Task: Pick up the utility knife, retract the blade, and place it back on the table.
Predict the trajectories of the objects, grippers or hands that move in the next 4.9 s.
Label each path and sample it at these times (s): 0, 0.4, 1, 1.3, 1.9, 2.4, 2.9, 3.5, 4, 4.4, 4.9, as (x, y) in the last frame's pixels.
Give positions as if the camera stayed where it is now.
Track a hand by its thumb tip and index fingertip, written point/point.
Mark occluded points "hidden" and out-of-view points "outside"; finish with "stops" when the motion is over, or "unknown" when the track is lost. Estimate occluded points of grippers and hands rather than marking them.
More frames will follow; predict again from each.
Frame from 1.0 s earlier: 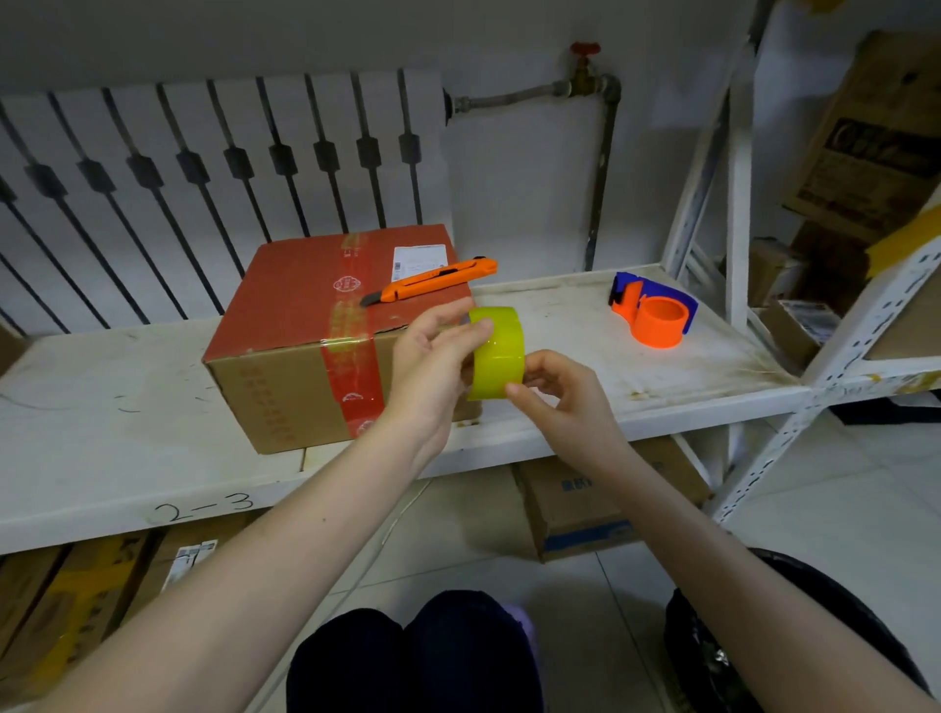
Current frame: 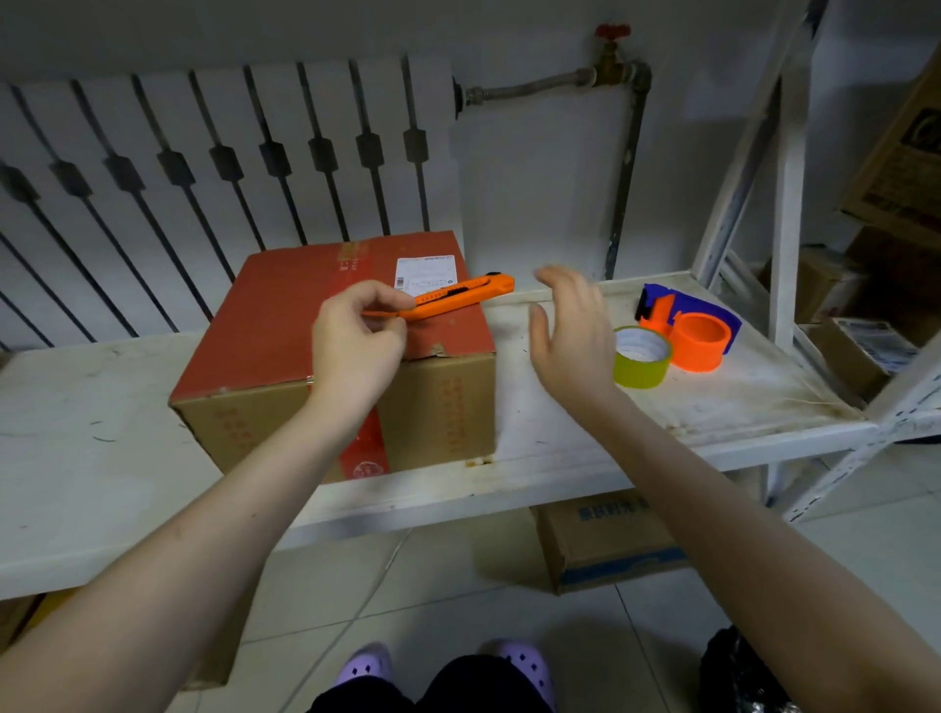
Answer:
orange utility knife: (450, 297) (431, 309) (373, 351) (366, 375) (356, 388) (352, 393) (353, 399) (358, 390) (380, 374) (399, 379) (371, 369)
left hand: (398, 321)/(420, 305) (334, 324)/(350, 309) (341, 256)/(371, 303) (343, 253)/(380, 303) (313, 265)/(379, 284) (311, 268)/(367, 286) (318, 270)/(377, 293) (318, 274)/(365, 284) (347, 268)/(389, 282) (381, 291)/(408, 299) (335, 291)/(361, 302)
right hand: (539, 302)/(540, 272) (440, 312)/(457, 299) (350, 329)/(361, 347) (380, 331)/(360, 409) (363, 357)/(334, 407) (347, 387)/(312, 414) (341, 425)/(313, 409) (375, 406)/(351, 454) (394, 393)/(364, 424) (418, 375)/(394, 425) (414, 466)/(384, 369)

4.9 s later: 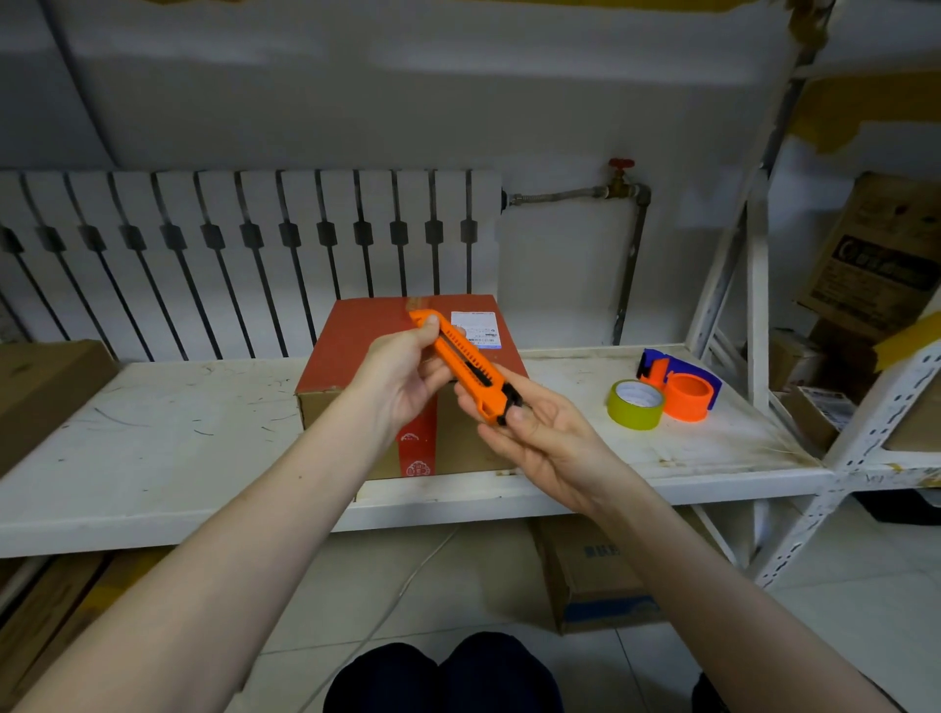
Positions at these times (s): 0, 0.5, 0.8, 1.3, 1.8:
orange utility knife: (465, 365) (504, 390) (519, 373) (574, 397) (563, 381)
left hand: (441, 320)/(455, 328) (487, 346)/(497, 354) (505, 340)/(514, 343) (489, 405)/(480, 348) (495, 396)/(483, 344)
right hand: (496, 412)/(474, 365) (544, 434)/(520, 401) (530, 427)/(545, 386) (578, 415)/(597, 426) (573, 380)/(562, 369)

